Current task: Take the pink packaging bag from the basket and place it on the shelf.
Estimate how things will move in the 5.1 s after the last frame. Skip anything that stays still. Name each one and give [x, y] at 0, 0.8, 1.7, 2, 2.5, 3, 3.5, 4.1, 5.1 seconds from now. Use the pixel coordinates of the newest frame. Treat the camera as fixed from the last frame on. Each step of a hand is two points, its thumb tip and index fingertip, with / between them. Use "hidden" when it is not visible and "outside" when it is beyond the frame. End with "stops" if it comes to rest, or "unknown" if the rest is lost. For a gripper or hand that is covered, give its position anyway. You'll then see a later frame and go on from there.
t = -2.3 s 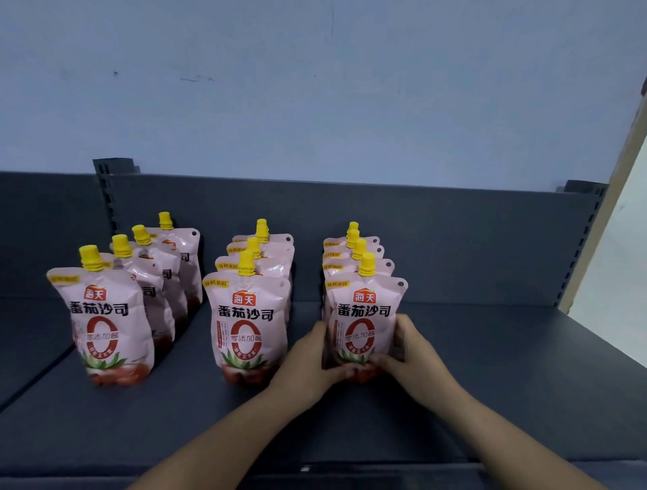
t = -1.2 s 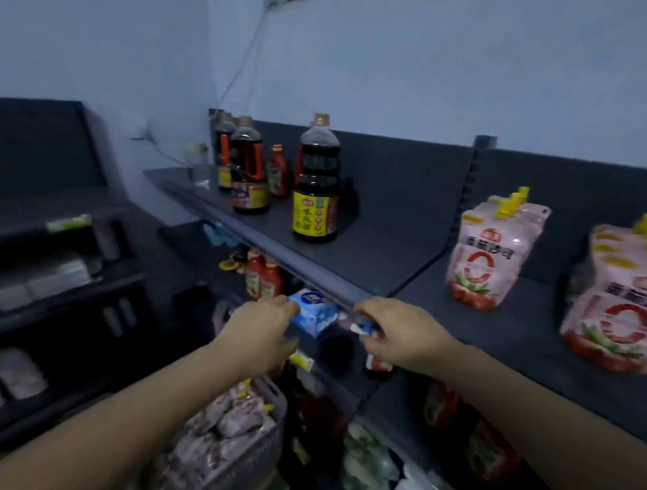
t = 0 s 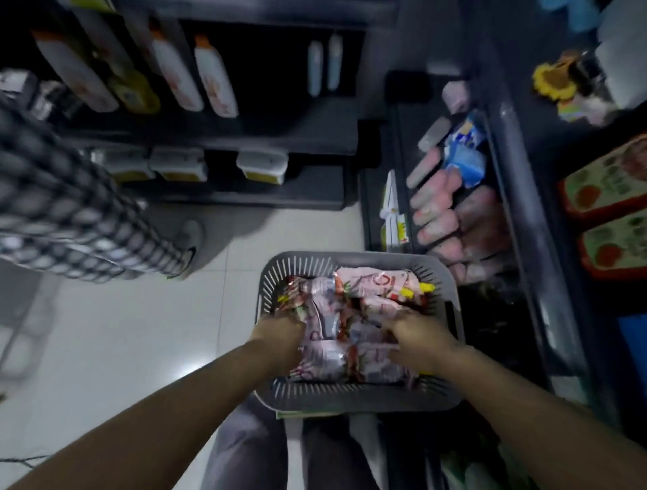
pink ketchup pouch with yellow cap: [321, 361] [320, 355] [326, 316] [323, 318] [320, 334] [331, 310] [395, 211] hidden hidden
pink ketchup pouch with yellow cap: [380, 363] [377, 363] [369, 340] [371, 345] [370, 344] [394, 302] [537, 237] hidden hidden
left hand: [298, 339]/[295, 328] [297, 339]/[295, 344] [321, 296]/[324, 297] [331, 337]/[315, 324] [328, 343]/[327, 337] [342, 318]/[339, 306] [409, 230]/[409, 197] unknown
right hand: [384, 345]/[379, 322] [412, 390]/[408, 367] [383, 325]/[375, 327] [357, 363]/[382, 347] [365, 355]/[363, 344] [385, 316]/[379, 302] [496, 252]/[492, 223] unknown

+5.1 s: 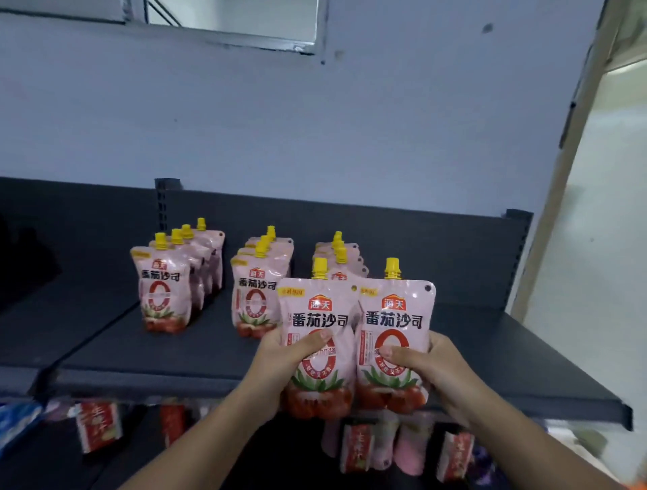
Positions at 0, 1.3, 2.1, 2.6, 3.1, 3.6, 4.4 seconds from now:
pink ketchup pouch with yellow cap: [318, 346] [408, 284] [401, 278] [398, 279] [407, 275] stops
pink ketchup pouch with yellow cap: [393, 343] [464, 295] [462, 289] [462, 289] [488, 277] stops
left hand: [328, 336]/[326, 325] [416, 282]/[414, 278] [401, 286]/[397, 281] [395, 290]/[379, 285] [500, 302]/[503, 267] [496, 293]/[497, 262] [496, 284]/[475, 248]
right hand: [376, 358]/[377, 339] [467, 297]/[464, 288] [469, 293]/[471, 285] [480, 288]/[477, 284] [503, 289]/[511, 253] [514, 293]/[507, 260] [530, 284]/[517, 256]

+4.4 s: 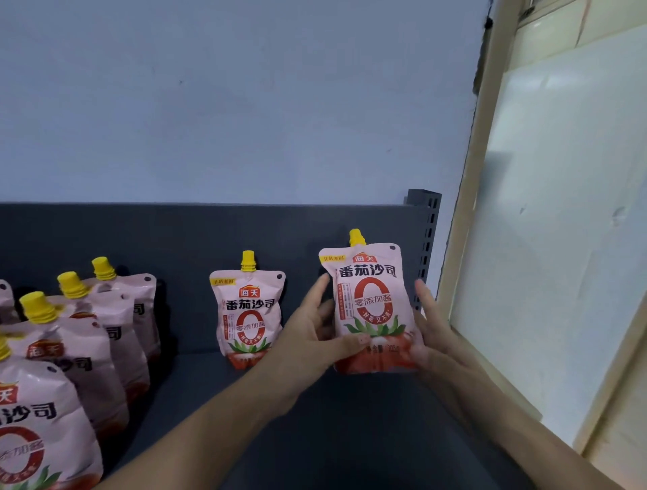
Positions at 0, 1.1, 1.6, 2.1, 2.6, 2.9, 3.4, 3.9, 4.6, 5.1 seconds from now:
pink ketchup pouch with yellow cap: [371, 307] [357, 311] [352, 307] [352, 307] hidden hidden hidden hidden hidden hidden
left hand: [366, 340]/[339, 268] [344, 328]/[345, 313] [319, 352]/[308, 341] unknown
right hand: [404, 366]/[403, 280] [367, 332]/[373, 312] [376, 332]/[393, 316] outside unknown

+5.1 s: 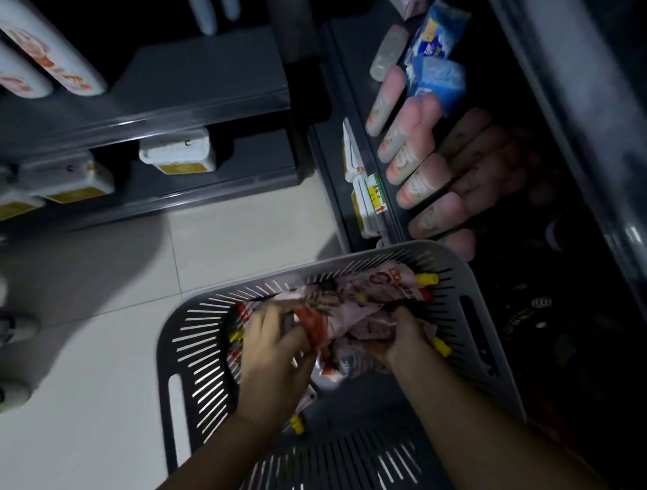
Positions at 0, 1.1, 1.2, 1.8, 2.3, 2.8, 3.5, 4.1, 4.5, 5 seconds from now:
pink ketchup pouch with yellow cap: [334, 319] [313, 384] [315, 384] [301, 391] outside hidden hidden hidden hidden hidden
pink ketchup pouch with yellow cap: [382, 326] [369, 369] [368, 371] [391, 353] [445, 379] hidden hidden hidden hidden hidden
left hand: [317, 345]/[309, 334] [323, 396]/[319, 376] [329, 392]/[323, 373] [314, 382]/[323, 371] outside/[332, 436] unknown
right hand: [386, 300]/[370, 306] [348, 389]/[376, 343] [351, 390]/[363, 361] [383, 366]/[372, 347] [429, 417]/[412, 383] unknown

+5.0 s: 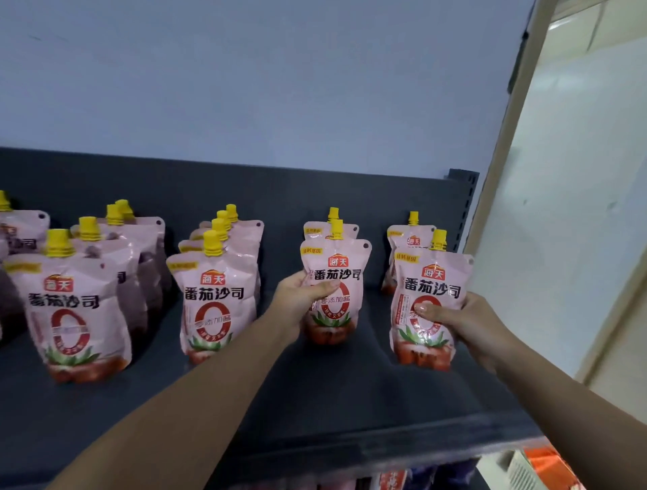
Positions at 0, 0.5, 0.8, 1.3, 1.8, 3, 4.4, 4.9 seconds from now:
pink ketchup pouch with yellow cap: [333, 289] [331, 276] [327, 274] [327, 274] [323, 275] [328, 273] stops
pink ketchup pouch with yellow cap: [428, 307] [423, 278] [418, 273] [419, 274] [419, 273] [433, 254] [440, 257] [416, 272]
left hand: [339, 286]/[337, 273] [337, 272]/[335, 261] [334, 273]/[332, 264] [331, 290]/[327, 277] [332, 293]/[288, 275] [422, 295]/[431, 250] [431, 285]/[431, 267] [411, 297]/[407, 277]
right hand: [416, 309]/[415, 293] [412, 281]/[411, 269] [409, 277]/[408, 267] [414, 286]/[410, 271] [417, 286]/[417, 272] [430, 305]/[439, 240] [446, 290]/[445, 248] [420, 301]/[422, 273]

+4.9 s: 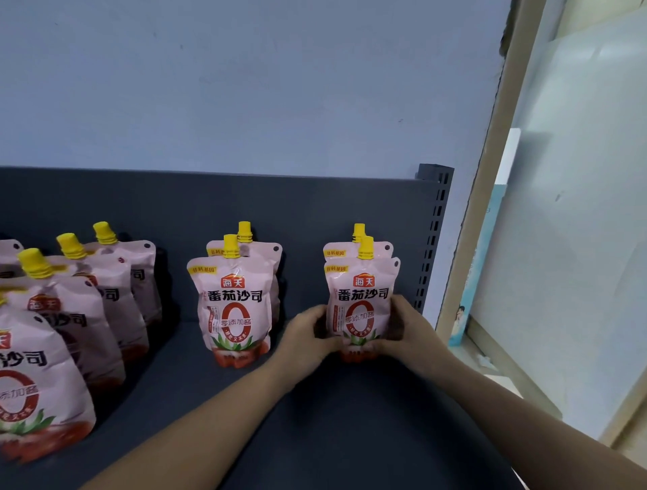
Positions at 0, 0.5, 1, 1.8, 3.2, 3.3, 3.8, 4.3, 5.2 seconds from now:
left hand: [349, 340]/[347, 312] [348, 337]/[343, 314] [333, 346]/[311, 323] unknown
right hand: [362, 347]/[370, 306] [361, 343]/[372, 308] [389, 337]/[408, 310] unknown

